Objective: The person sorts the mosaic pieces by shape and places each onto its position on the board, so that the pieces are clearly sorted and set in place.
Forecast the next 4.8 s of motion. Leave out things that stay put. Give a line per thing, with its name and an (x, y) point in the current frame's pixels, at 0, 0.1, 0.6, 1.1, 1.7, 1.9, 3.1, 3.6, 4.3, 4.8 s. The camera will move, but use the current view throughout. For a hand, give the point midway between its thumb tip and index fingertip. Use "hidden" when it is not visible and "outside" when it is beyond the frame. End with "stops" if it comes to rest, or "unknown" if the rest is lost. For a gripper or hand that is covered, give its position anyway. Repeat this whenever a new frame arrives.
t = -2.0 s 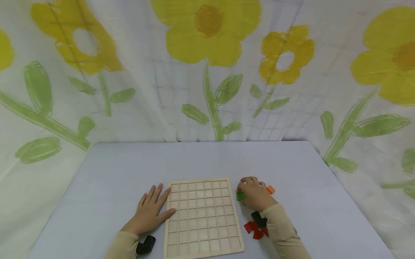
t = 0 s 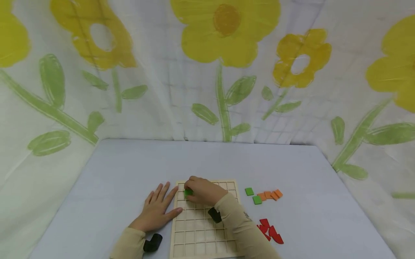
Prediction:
green square tile: (249, 191) (249, 191) (249, 191) (249, 191) (249, 191) (249, 191) (248, 190) (247, 188) (217, 180) (194, 190)
right hand: (183, 194) (179, 195) (175, 196) (175, 195) (197, 188) (220, 185) (245, 192) (245, 190) (213, 181) (191, 193)

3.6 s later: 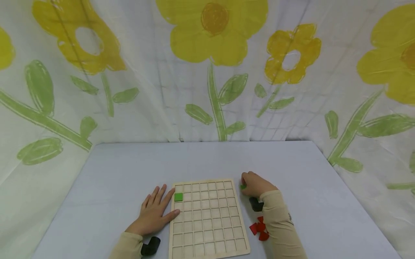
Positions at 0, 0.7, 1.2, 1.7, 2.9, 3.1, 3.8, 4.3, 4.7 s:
green square tile: (243, 187) (213, 180) (190, 191) (186, 196) stops
orange square tile: (275, 190) (275, 190) (275, 190) (275, 190) hidden hidden (277, 190) (277, 186) (255, 185)
right hand: (242, 188) (209, 181) (187, 194) (182, 199) (257, 188) (266, 189) (271, 193) (272, 188) (249, 188)

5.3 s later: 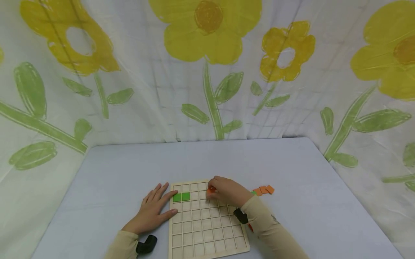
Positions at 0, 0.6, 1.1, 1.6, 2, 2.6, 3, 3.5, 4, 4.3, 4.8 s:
orange square tile: (211, 191) (196, 194) stops
orange square tile: (270, 189) (270, 189) (270, 189) (270, 189) (270, 189) (270, 189) (270, 189) (270, 189) (270, 189) (270, 185) (250, 177)
right hand: (206, 194) (190, 197) (192, 197) (190, 197) (193, 196) (233, 183) (260, 186) (267, 192) (268, 193) (268, 188) (248, 180)

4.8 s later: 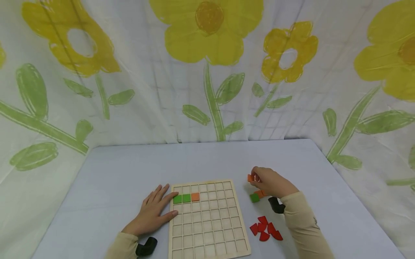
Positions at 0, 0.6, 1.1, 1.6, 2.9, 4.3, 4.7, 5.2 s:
orange square tile: (251, 178) (211, 193) (205, 194) stops
orange square tile: (265, 191) (265, 191) (265, 191) (265, 191) (265, 191) (257, 185) (234, 187) (214, 194)
right hand: (249, 182) (210, 195) (201, 198) (201, 198) (260, 190) (254, 189) (231, 193) (211, 199)

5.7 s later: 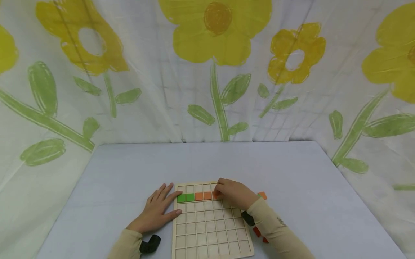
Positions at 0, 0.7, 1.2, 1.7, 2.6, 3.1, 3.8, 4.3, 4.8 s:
orange square tile: (262, 195) (262, 195) (263, 195) (265, 196) (265, 190) (237, 186) (225, 192) stops
right hand: (213, 197) (248, 191) (262, 200) (260, 199) (259, 191) (231, 186) (220, 192) (219, 193) (231, 185)

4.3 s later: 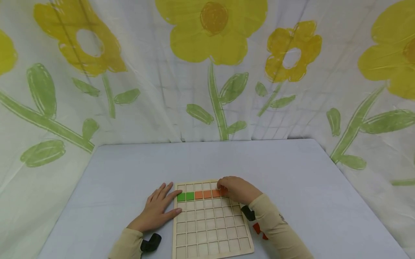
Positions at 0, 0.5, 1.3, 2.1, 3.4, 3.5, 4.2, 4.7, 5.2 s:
green square tile: hidden hidden (258, 196) (242, 188) (232, 191) stops
red quarter-circle tile: (274, 227) (274, 227) (274, 227) (274, 227) (274, 227) (274, 227) (274, 227) (265, 217) (258, 207)
red quarter-circle tile: (266, 219) (266, 219) (266, 219) (266, 219) (266, 219) (266, 219) (266, 219) (258, 215) (250, 211)
red quarter-circle tile: (264, 225) (264, 225) (264, 225) (264, 225) (264, 225) (264, 225) (264, 225) (258, 223) (255, 219)
right hand: (218, 191) (231, 184) (255, 200) (237, 191) (227, 192) (231, 190) (268, 227) (259, 221) (253, 210)

